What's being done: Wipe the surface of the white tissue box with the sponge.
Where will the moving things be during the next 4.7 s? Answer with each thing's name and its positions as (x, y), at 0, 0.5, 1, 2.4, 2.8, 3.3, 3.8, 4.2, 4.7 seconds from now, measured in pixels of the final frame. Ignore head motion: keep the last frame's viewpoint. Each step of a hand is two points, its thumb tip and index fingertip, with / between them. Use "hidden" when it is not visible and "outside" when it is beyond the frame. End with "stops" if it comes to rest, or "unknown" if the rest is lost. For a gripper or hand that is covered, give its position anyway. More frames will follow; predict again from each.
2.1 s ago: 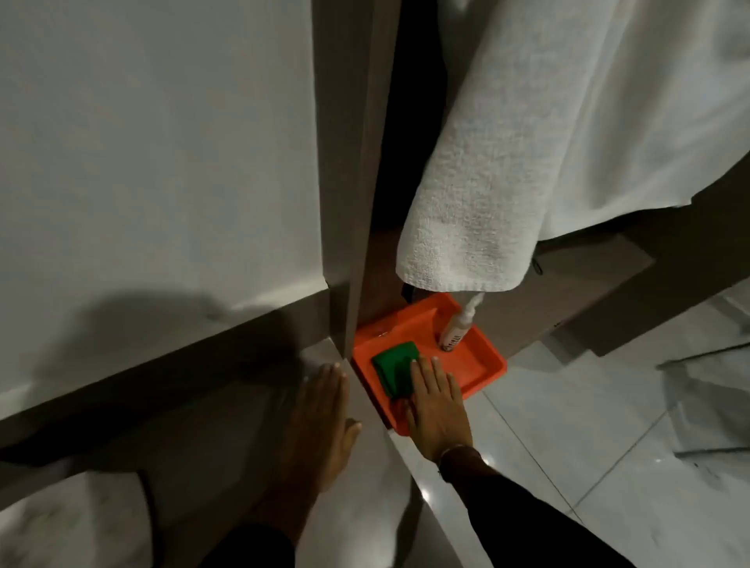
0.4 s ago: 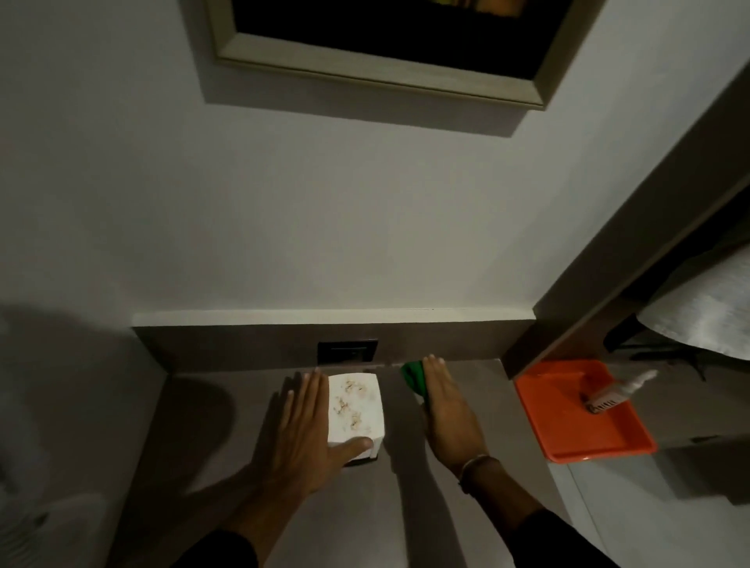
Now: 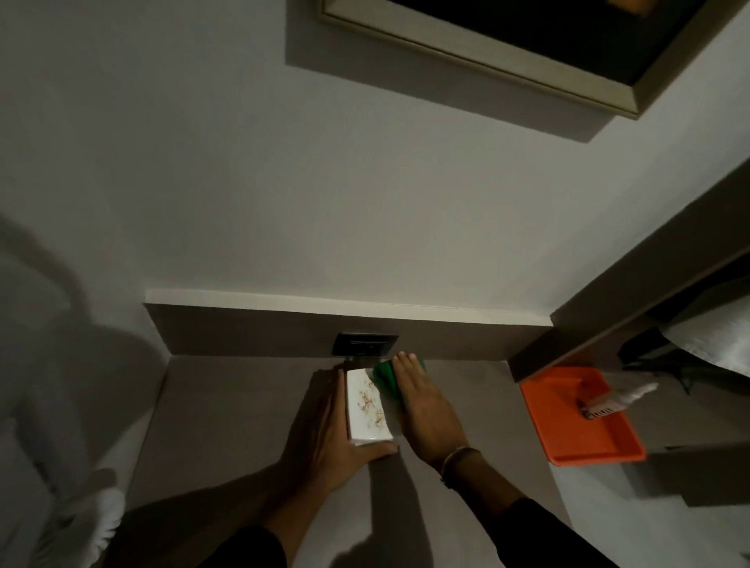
green sponge cloth: (389, 377) (393, 419) (380, 412) (399, 393) (412, 410) (406, 390) (402, 429) (433, 435) (442, 446)
left hand: (402, 445)/(353, 372) (376, 443)/(339, 376) (385, 438)/(348, 385) (394, 444)/(351, 382) (394, 442)/(346, 376) (392, 448)/(352, 380) (385, 451)/(356, 383) (393, 392)/(374, 354) (415, 399)/(420, 373)
right hand: (394, 399)/(397, 355) (407, 457)/(380, 412) (395, 452)/(370, 408) (408, 418)/(391, 380) (423, 433)/(403, 389) (418, 412)/(401, 372) (415, 459)/(392, 420) (441, 451)/(437, 413) (448, 461)/(456, 431)

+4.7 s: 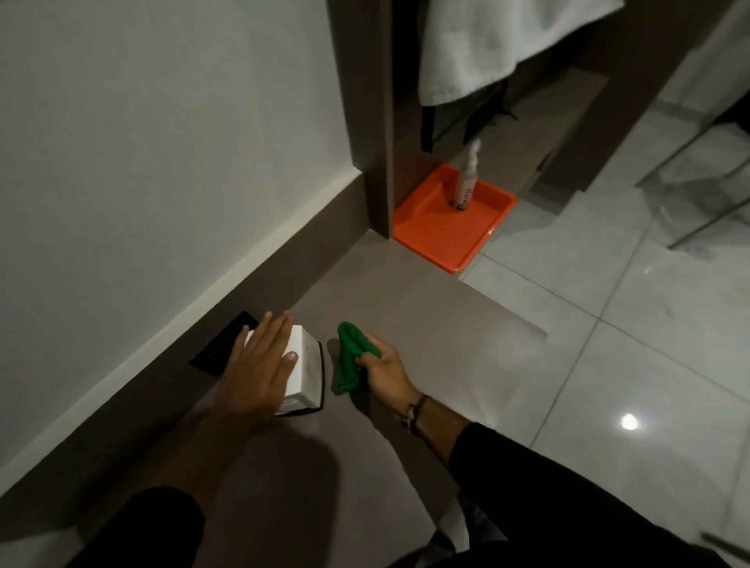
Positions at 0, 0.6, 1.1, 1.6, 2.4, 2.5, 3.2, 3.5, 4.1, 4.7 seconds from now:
green sponge cloth: (350, 356) (307, 396) (315, 377) (319, 351) (330, 396) (330, 394) (321, 386) (310, 384) (322, 367) (321, 396)
right hand: (362, 362)/(352, 334) (315, 411)/(310, 374) (317, 394)/(312, 363) (317, 347)/(311, 344) (333, 385)/(337, 391) (332, 376)/(335, 380) (324, 374)/(316, 380) (316, 386)/(305, 384) (319, 345)/(327, 346) (328, 394)/(313, 386)

